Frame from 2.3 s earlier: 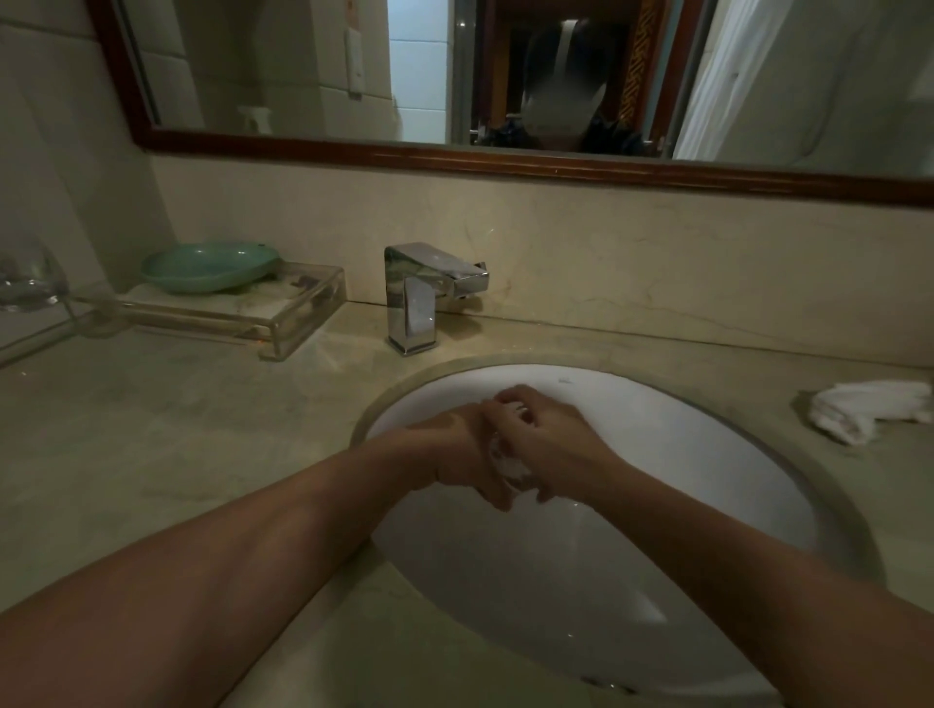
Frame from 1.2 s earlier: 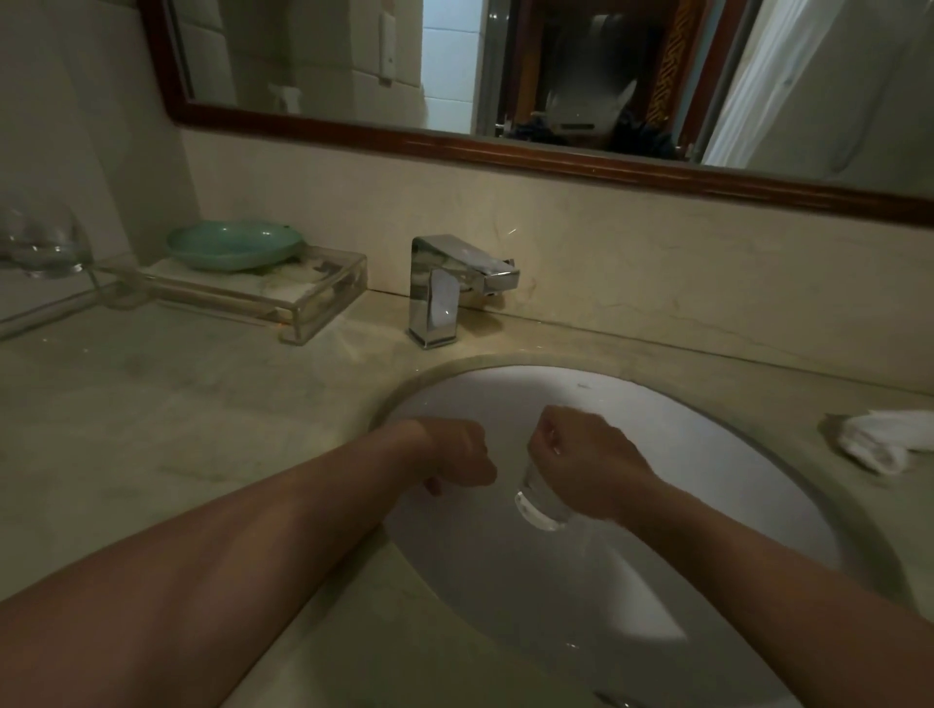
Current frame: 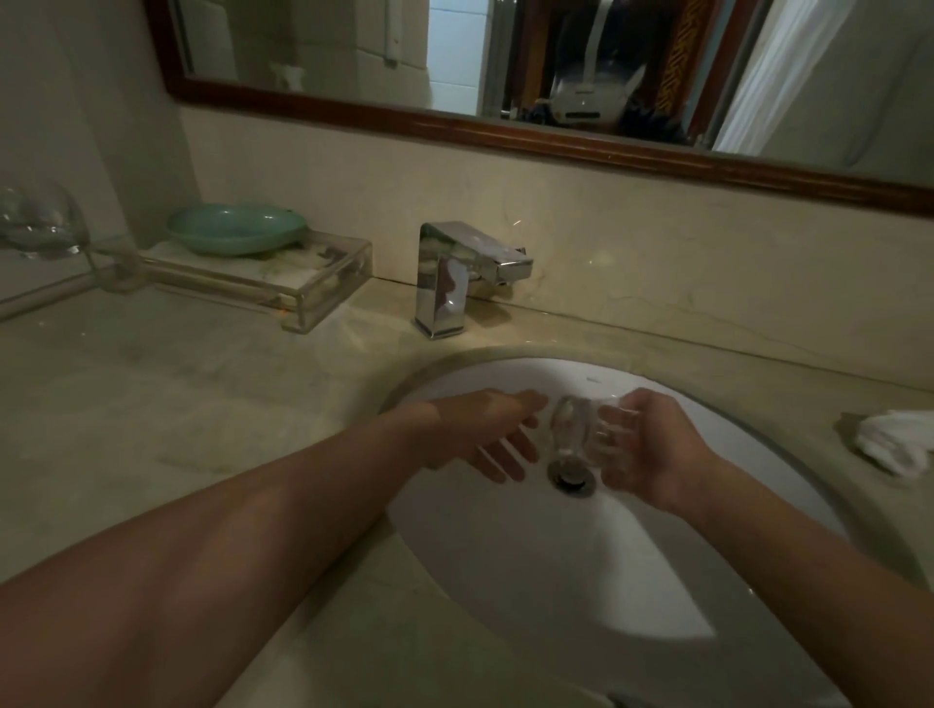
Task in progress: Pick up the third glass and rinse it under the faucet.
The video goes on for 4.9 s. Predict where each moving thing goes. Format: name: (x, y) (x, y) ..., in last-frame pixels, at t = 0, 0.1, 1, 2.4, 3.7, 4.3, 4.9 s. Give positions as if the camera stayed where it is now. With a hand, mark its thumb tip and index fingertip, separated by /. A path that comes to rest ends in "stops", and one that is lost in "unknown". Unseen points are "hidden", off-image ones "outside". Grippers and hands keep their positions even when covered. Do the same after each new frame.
clear drinking glass: (590, 434) (599, 412) (549, 436) (498, 409) (494, 405) (488, 396) (487, 395)
left hand: (537, 394)/(535, 429) (531, 376)/(533, 415) (535, 480)/(528, 410) (522, 416)/(524, 416) (494, 391)/(507, 413) (500, 354)/(507, 397) (486, 381)/(500, 409)
right hand: (614, 412)/(605, 415) (612, 414)/(583, 410) (558, 378)/(535, 404) (507, 383)/(515, 385) (534, 355)/(514, 389) (531, 347)/(518, 366) (485, 367)/(501, 359)

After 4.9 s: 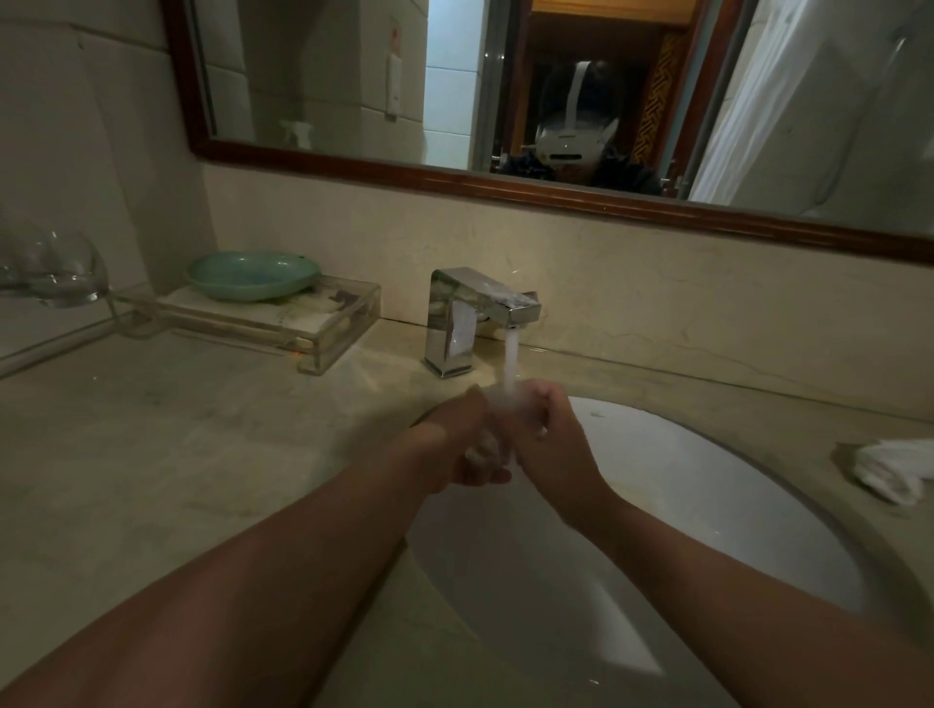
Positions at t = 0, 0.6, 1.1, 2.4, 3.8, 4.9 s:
left hand: (497, 418)/(511, 445) (497, 408)/(509, 450) (509, 402)/(512, 445) (503, 404)/(516, 433) (524, 426)/(532, 437) (504, 386)/(515, 417)
right hand: (498, 405)/(511, 397) (529, 394)/(509, 404) (534, 393)/(511, 403) (509, 398)/(503, 401) (508, 409)/(502, 417) (515, 406)/(506, 407)

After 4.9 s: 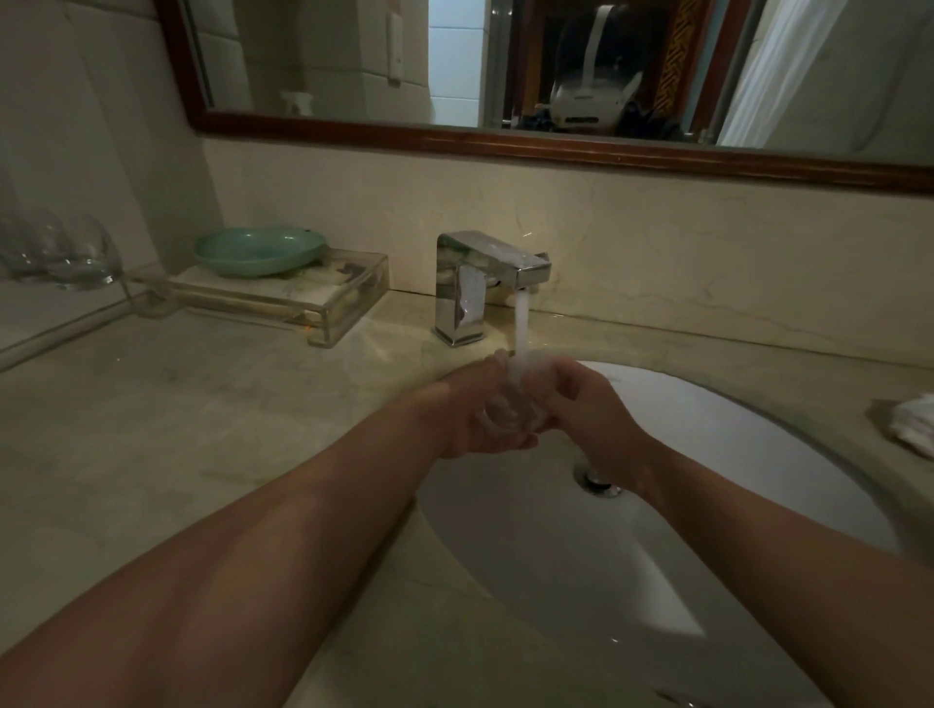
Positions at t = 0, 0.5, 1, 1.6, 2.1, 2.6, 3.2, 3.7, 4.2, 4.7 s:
clear drinking glass: (515, 400) (518, 406) (518, 406) (515, 406) (514, 405) (557, 439) (601, 450) (596, 501) (600, 471) (606, 447)
left hand: (516, 351)/(528, 383) (555, 384)/(551, 409) (549, 419)/(545, 411) (554, 425)/(533, 402) (546, 416)/(531, 410) (550, 470)/(571, 436) (564, 447)/(558, 428) (577, 518)/(561, 464) (550, 491)/(529, 484) (567, 493)/(531, 479)
right hand: (527, 371)/(518, 374) (518, 410)/(518, 372) (497, 433)/(516, 343) (537, 305)/(542, 269) (547, 306)/(524, 258) (540, 395)/(555, 408) (581, 414)/(588, 413) (555, 472)/(565, 459) (563, 437)/(577, 425) (589, 397)/(595, 403)

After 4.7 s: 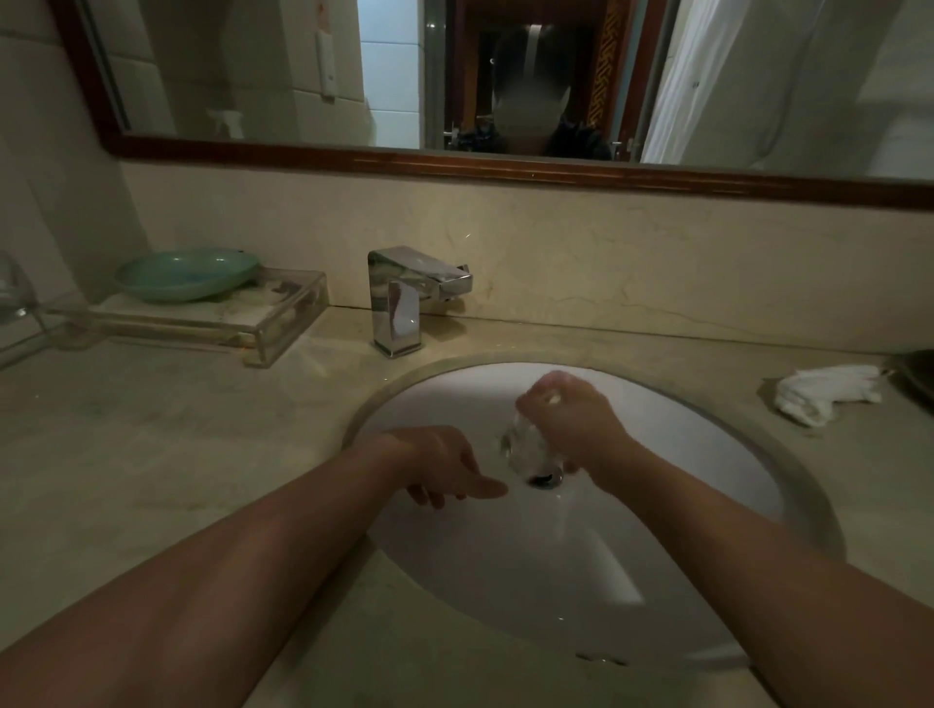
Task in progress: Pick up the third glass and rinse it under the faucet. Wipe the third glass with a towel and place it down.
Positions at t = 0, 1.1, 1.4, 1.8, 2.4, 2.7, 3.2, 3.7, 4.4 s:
clear drinking glass: (536, 441) (522, 440) (532, 423) (546, 428) (533, 396) (501, 365) (508, 394) (497, 385) (491, 386)
small white towel: (823, 393) (823, 393) (823, 393) (806, 382) (624, 358) (607, 363) (537, 409) (527, 415) (521, 415)
left hand: (504, 487)/(474, 478) (546, 467)/(518, 415) (533, 408)/(508, 417) (539, 413)/(521, 428) (514, 371)/(518, 403) (472, 345)/(494, 381) (494, 339)/(493, 386) (486, 334)/(495, 368) (473, 333)/(489, 382)
right hand: (517, 397)/(523, 401) (540, 429)/(535, 460) (660, 363)/(656, 377) (740, 395)/(736, 384) (690, 347)/(673, 336) (667, 374)/(646, 350) (565, 426)/(548, 376) (543, 414)/(536, 421) (536, 413)/(521, 418)

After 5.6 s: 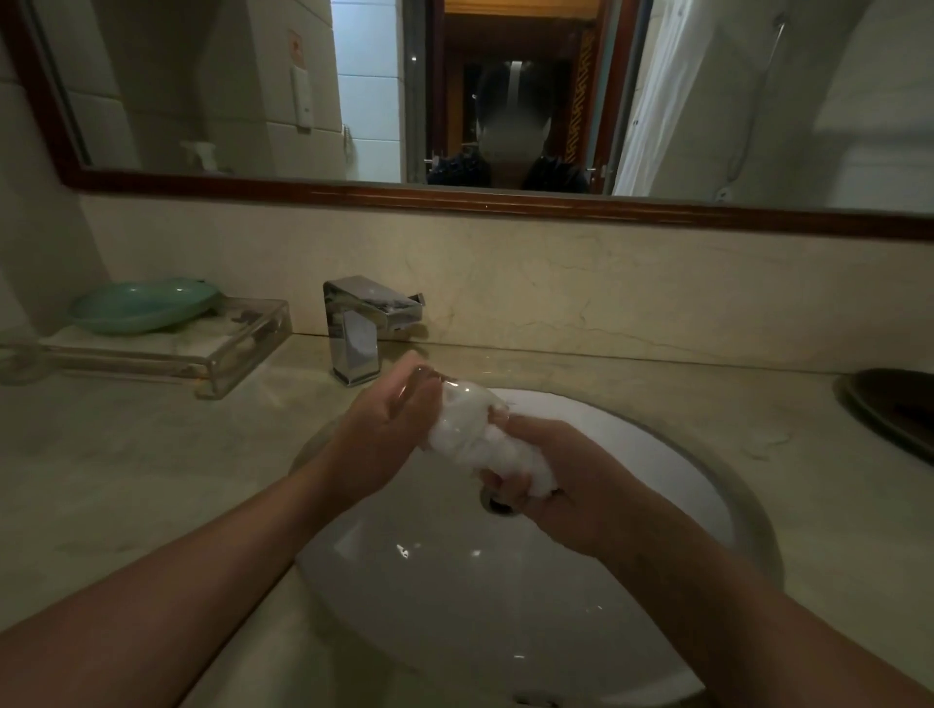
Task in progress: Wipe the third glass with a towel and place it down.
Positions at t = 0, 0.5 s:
clear drinking glass: (450, 410) (427, 397)
small white towel: (489, 441) (452, 403)
left hand: (434, 377)/(423, 406) (404, 362)/(401, 411)
right hand: (493, 428)/(472, 426) (465, 423)/(474, 385)

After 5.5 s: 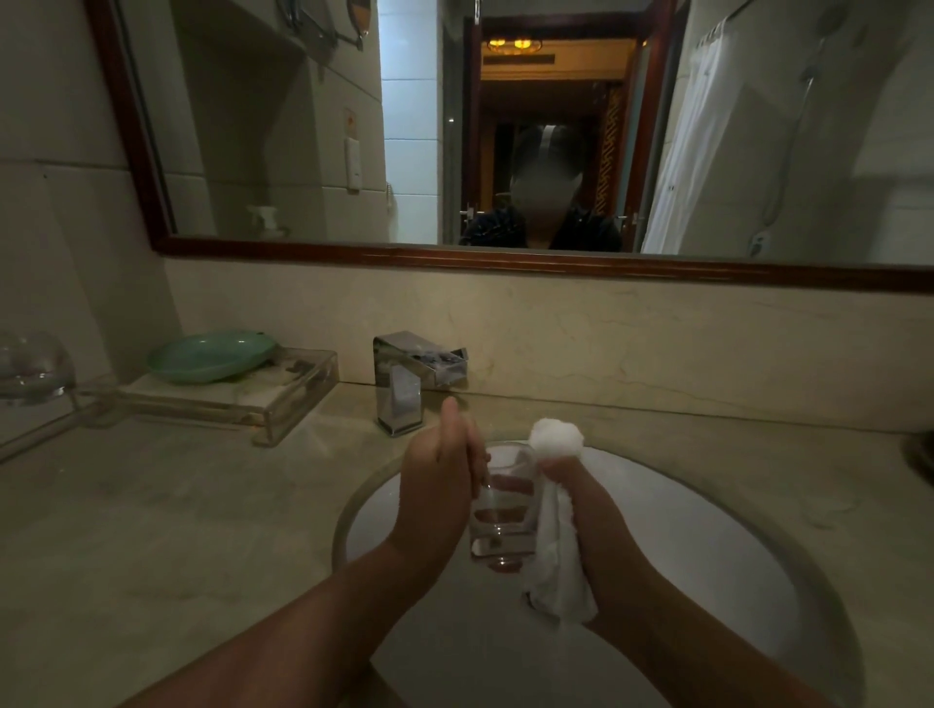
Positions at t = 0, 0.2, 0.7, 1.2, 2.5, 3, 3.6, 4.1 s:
clear drinking glass: (504, 504) (506, 512) (497, 505) (518, 464) (506, 506) (511, 501) (509, 490) (513, 480)
small white towel: (558, 518) (549, 521) (550, 519) (580, 472) (532, 504) (541, 489) (545, 496) (549, 476)
left hand: (449, 402)/(477, 469) (484, 409)/(494, 473) (433, 402)/(456, 466) (561, 457)/(559, 459) (497, 564)/(495, 491) (510, 544)/(509, 479) (506, 532)/(505, 469) (501, 510)/(504, 452)
right hand: (537, 459)/(510, 471) (533, 451)/(514, 457) (533, 457)/(500, 477) (568, 421)/(542, 425) (542, 533)/(530, 474) (535, 498)/(537, 457) (561, 483)/(547, 465) (556, 467)/(561, 467)

